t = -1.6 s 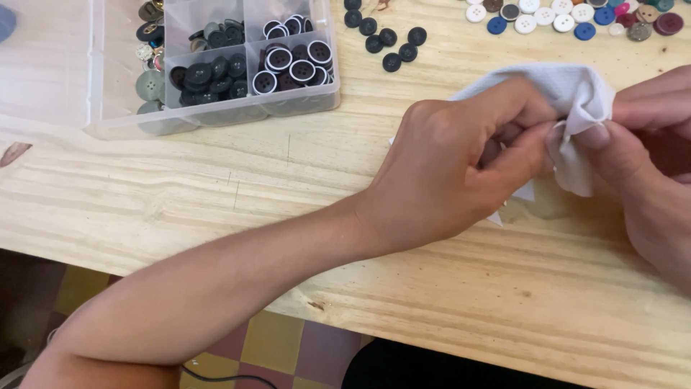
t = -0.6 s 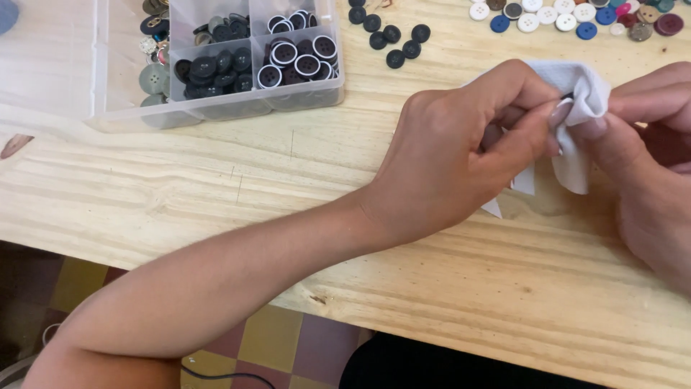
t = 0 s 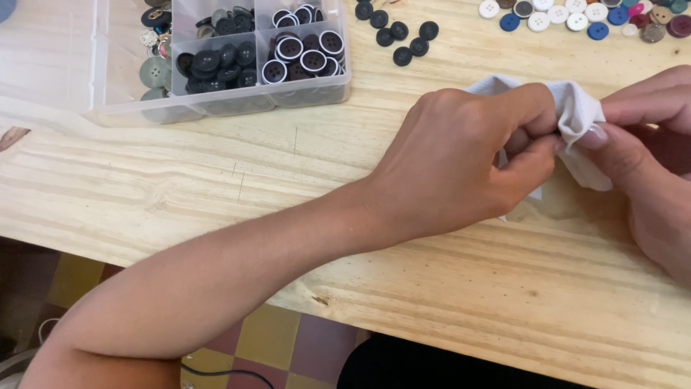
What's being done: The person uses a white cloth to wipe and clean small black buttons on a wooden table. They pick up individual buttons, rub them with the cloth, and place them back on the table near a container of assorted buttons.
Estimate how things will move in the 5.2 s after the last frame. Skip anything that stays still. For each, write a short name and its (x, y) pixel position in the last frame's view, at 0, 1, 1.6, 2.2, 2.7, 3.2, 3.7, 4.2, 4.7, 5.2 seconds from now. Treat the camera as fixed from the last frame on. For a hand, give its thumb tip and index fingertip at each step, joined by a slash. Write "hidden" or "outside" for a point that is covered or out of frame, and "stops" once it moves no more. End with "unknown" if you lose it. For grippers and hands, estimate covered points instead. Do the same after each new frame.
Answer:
white cloth: (574, 117) (580, 102) (576, 118) (562, 114) (581, 114) (576, 113) (583, 108) (582, 112) (586, 109) (577, 117)
small black button: hidden (568, 109) hidden hidden hidden hidden (567, 95) (565, 110) hidden hidden
left hand: (550, 143)/(534, 149) (557, 130)/(541, 151) (564, 127)/(553, 152) (532, 140)/(544, 145) (554, 134)/(546, 143) (558, 130)/(554, 137) (562, 108)/(557, 117) (555, 125)/(554, 130) (561, 125)/(564, 133) (560, 120)/(542, 145)
right hand: (594, 128)/(591, 116) (604, 114)/(614, 109) (593, 119)/(591, 110) (574, 123)/(540, 139) (606, 117)/(603, 100) (597, 117)/(597, 103) (597, 113)/(609, 107) (603, 109)/(590, 99) (613, 111)/(602, 93) (599, 116)/(600, 102)

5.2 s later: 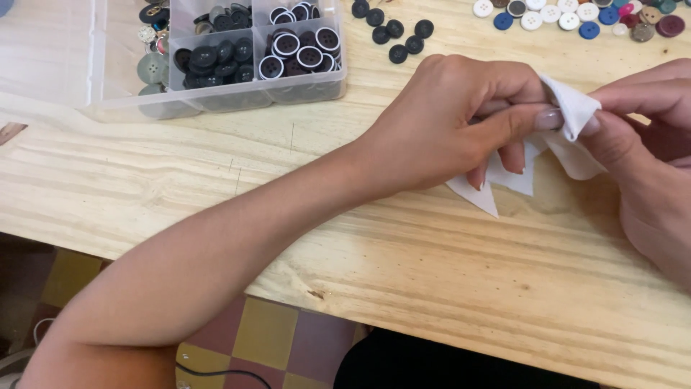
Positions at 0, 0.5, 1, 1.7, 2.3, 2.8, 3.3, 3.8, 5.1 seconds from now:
white cloth: (570, 117) (577, 107) (568, 116) (563, 119) (562, 114) (576, 107) (566, 117) (555, 114) (566, 119)
small black button: hidden hidden hidden hidden hidden (564, 108) (567, 146) hidden hidden
left hand: (552, 117)/(535, 143) (563, 122)/(552, 128) (542, 128)/(527, 142) (525, 141)/(509, 148) (517, 137)/(506, 149) (555, 130)/(538, 146) (562, 159)/(538, 178) (531, 154)/(549, 153) (542, 142)/(527, 164)
right hand: (591, 115)/(593, 101) (598, 110)/(596, 94) (582, 115)/(581, 111) (581, 123)/(581, 107) (578, 127)/(589, 111) (597, 117)/(598, 106) (581, 124)/(596, 116) (574, 127)/(577, 111) (571, 113)/(583, 116)

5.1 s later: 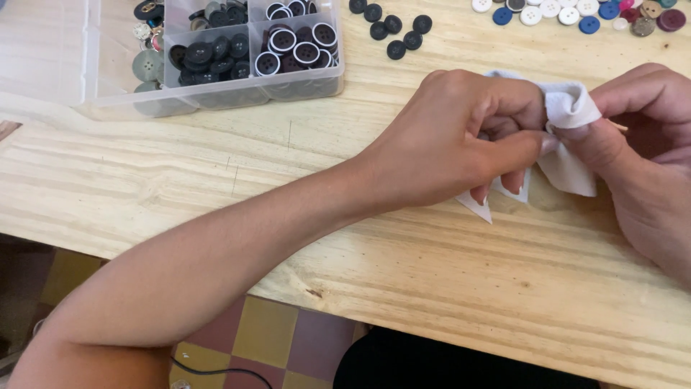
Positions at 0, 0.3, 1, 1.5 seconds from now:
white cloth: (566, 119) (556, 128) (583, 126) (533, 110)
small black button: hidden (538, 134) (559, 140) (566, 142)
left hand: (542, 143)/(527, 165) (529, 149)/(515, 164) (549, 153)/(523, 165) (551, 155)/(532, 166)
right hand: (572, 113)/(584, 116) (562, 136)/(568, 127) (612, 121)/(612, 110) (569, 152)/(572, 122)

